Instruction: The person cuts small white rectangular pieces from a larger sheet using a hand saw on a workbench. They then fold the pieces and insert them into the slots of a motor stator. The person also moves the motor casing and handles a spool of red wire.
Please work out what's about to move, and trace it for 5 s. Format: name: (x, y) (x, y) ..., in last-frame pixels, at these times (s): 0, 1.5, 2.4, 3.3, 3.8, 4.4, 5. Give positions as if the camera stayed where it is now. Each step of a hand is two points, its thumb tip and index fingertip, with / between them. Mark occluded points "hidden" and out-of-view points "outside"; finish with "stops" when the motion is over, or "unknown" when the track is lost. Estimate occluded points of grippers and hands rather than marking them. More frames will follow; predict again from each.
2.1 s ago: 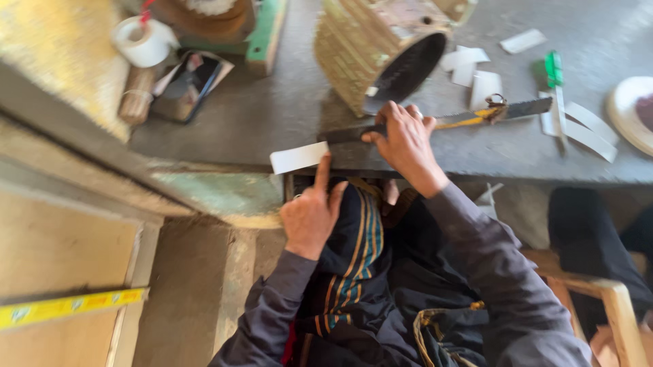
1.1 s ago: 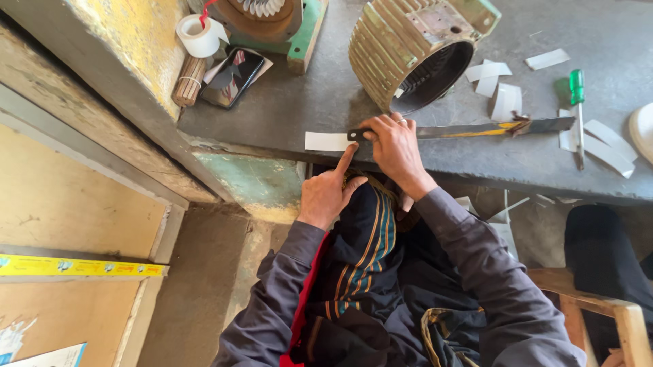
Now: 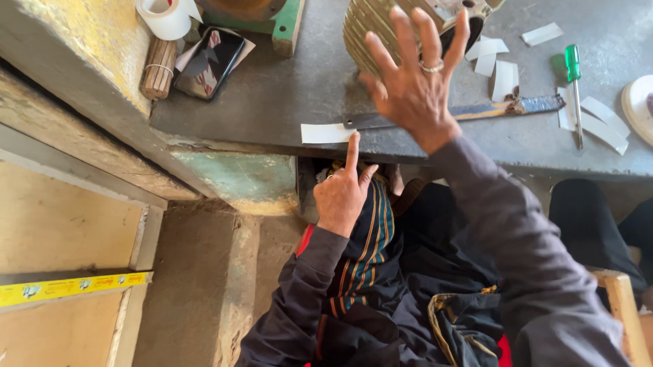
white paper strip: (325, 134) (327, 132) (326, 128) (327, 127) (328, 127) (335, 139) (339, 127)
long hacksaw blade: (459, 112) (463, 110) (459, 103) (464, 108) (461, 104) (489, 121) (489, 113)
ribbed motor stator casing: (413, 31) (410, 50) stops
left hand: (376, 168)/(352, 134) (376, 167)/(354, 132) (377, 159)/(354, 127) (375, 158)/(354, 127) (374, 156)/(353, 126) (364, 158)/(353, 125) (356, 117)/(336, 99)
right hand: (370, 83)/(378, 42) (361, 125)/(363, 113) (357, 117)/(360, 106) (357, 119)/(358, 107) (356, 112)/(357, 99) (372, 116)/(371, 109) (373, 123)/(367, 117)

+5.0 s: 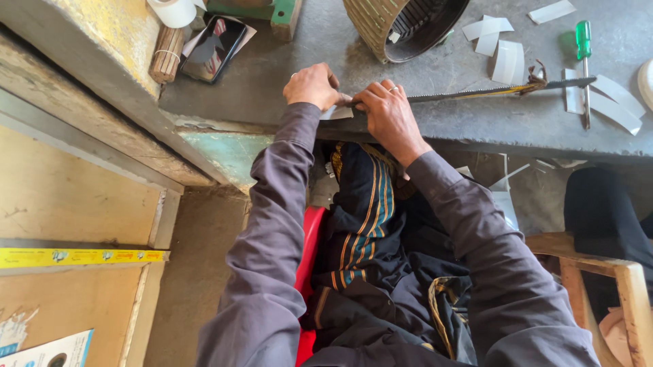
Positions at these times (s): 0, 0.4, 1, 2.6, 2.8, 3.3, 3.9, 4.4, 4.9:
white paper strip: (335, 112) (338, 114) (338, 111) (340, 110) (337, 110) (346, 121) (363, 141) (369, 160) (383, 174)
long hacksaw blade: (474, 93) (460, 92) (427, 85) (411, 85) (442, 76) (470, 71) (499, 74) stops
left hand: (350, 102)/(332, 86) (347, 100)/(329, 86) (344, 97)/(328, 86) (344, 99)/(330, 89) (344, 98)/(332, 89) (355, 127)/(354, 108) (346, 126)/(343, 109) (353, 154)/(348, 126) (355, 163)/(359, 153)
right hand: (362, 106)/(356, 99) (364, 113)/(349, 104) (364, 118)/(347, 109) (369, 118)/(352, 111) (373, 114)/(358, 108) (379, 116)/(372, 105) (383, 132)/(382, 120) (385, 163)/(379, 156) (400, 176)/(395, 167)

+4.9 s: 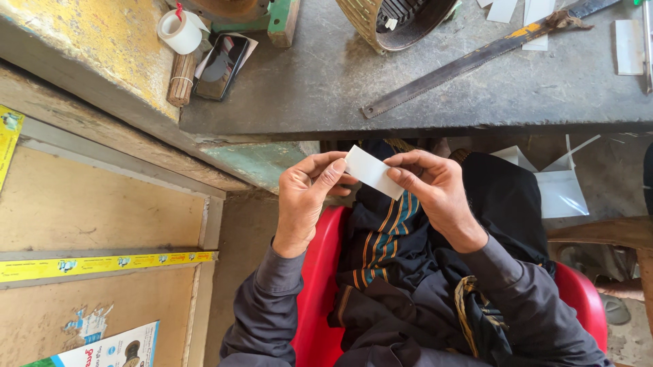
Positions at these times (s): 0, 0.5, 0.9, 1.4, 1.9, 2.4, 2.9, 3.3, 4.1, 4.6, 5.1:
white paper strip: (373, 172) (371, 182) (341, 143) (330, 106) (310, 112) (312, 115) (310, 112) (309, 114) (315, 113) (306, 122) (306, 110)
long hacksaw blade: (492, 51) (492, 51) (492, 51) (469, 51) (456, 57) (434, 54) (435, 54) (444, 67) (418, 62) (442, 54) (462, 46)
left hand: (340, 164)/(346, 153) (338, 164)/(339, 144) (341, 138)/(335, 113) (332, 115)/(335, 105) (349, 148)/(332, 114) (360, 148)/(334, 114) (358, 140)/(331, 109) (332, 141)/(321, 110) (324, 124)/(322, 108) (321, 126)/(319, 122) (296, 108)/(273, 87)
right hand: (393, 172)/(388, 162) (388, 188)/(384, 171) (362, 180)/(370, 163) (376, 132)/(369, 112) (376, 128)/(367, 115) (343, 105)/(340, 98) (337, 90)/(333, 83) (341, 98)/(336, 92) (349, 115)/(334, 109) (348, 104)/(341, 100) (357, 102)/(350, 99)

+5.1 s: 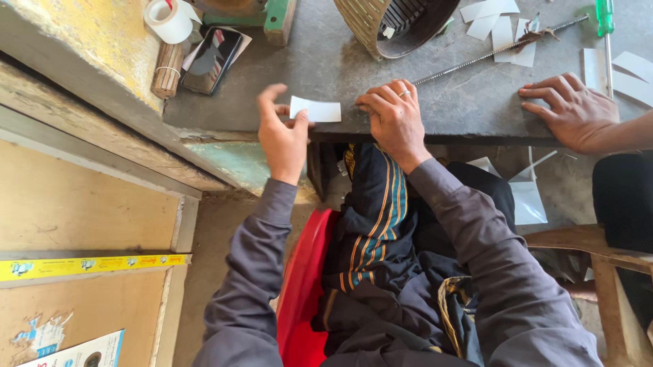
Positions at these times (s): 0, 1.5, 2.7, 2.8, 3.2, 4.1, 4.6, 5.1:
white paper strip: (315, 110) (324, 113) (330, 116) (328, 116) (334, 116) (346, 111) (360, 197) (381, 205)
long hacksaw blade: (474, 59) (490, 68) stops
left hand: (305, 107)/(283, 84) (358, 145)/(341, 108) (349, 143)/(335, 113) (348, 142)/(336, 113) (338, 115)/(332, 97) (352, 105)/(349, 104) (363, 190)/(360, 178) (382, 202)/(378, 192)
right hand: (367, 106)/(360, 102) (375, 124)/(358, 112) (347, 117)/(353, 103) (348, 116)/(354, 100) (354, 108)/(358, 90) (360, 121)/(373, 92) (376, 196)/(377, 186) (387, 206)/(393, 193)

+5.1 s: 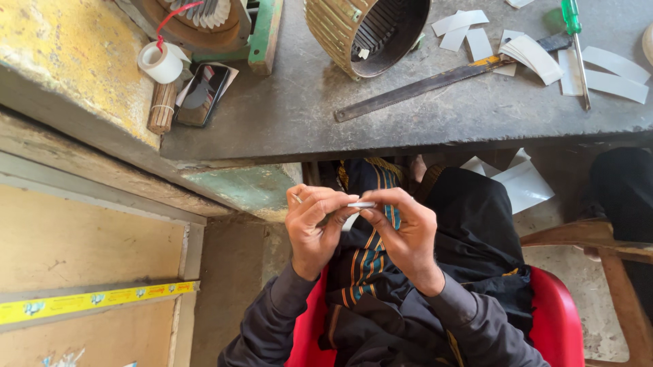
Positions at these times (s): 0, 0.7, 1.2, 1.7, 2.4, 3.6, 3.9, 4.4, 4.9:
white paper strip: (357, 209) (363, 218) (362, 214) (357, 223) (351, 235) (295, 133) (295, 138) (292, 139) (289, 135)
long hacksaw blade: (454, 75) (454, 75) (454, 75) (454, 75) (454, 75) (429, 80) (419, 73) (403, 82) (400, 75)
left hand: (357, 207)/(351, 197) (358, 218)/(356, 204) (349, 221)/(357, 201) (349, 225)/(356, 206) (347, 211)/(347, 205) (323, 138)/(322, 126) (331, 163)/(319, 137) (329, 161)/(316, 136) (328, 158)/(313, 134)
right hand: (365, 210)/(368, 198) (368, 210)/(373, 200) (371, 212)/(372, 205) (373, 214)/(373, 209) (365, 209)/(367, 203) (351, 150)/(346, 133) (335, 128)/(335, 125) (320, 128)/(317, 123) (311, 115)/(311, 112)

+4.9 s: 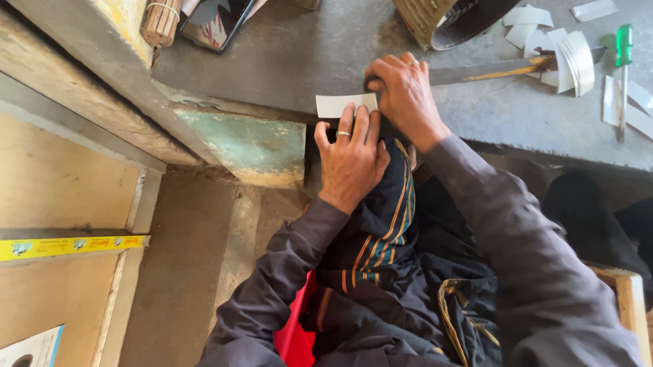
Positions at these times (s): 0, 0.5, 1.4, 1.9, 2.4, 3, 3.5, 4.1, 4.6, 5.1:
white paper strip: (345, 104) (352, 108) (365, 109) (366, 103) (371, 100) (367, 92) (367, 97) (369, 91) (393, 84) (375, 83)
long hacksaw blade: (487, 70) (527, 95) (481, 85) (499, 78) (497, 83) (456, 69) (475, 62) (494, 61) (547, 52) (571, 25)
left hand: (383, 143)/(374, 111) (369, 130)/(371, 119) (368, 89)/(353, 74) (370, 85)/(353, 68) (372, 79)/(348, 63) (359, 71)/(349, 66) (364, 79)/(346, 67) (370, 74)/(349, 60) (399, 71)/(391, 67) (398, 115)/(394, 85)
right hand: (373, 87)/(373, 83) (394, 108)/(391, 103) (389, 114)/(379, 104) (402, 117)/(396, 109) (403, 99)/(394, 93) (399, 100)/(382, 95) (397, 92)/(381, 86) (411, 103)/(391, 94) (427, 106)/(419, 87) (436, 90)/(430, 76)

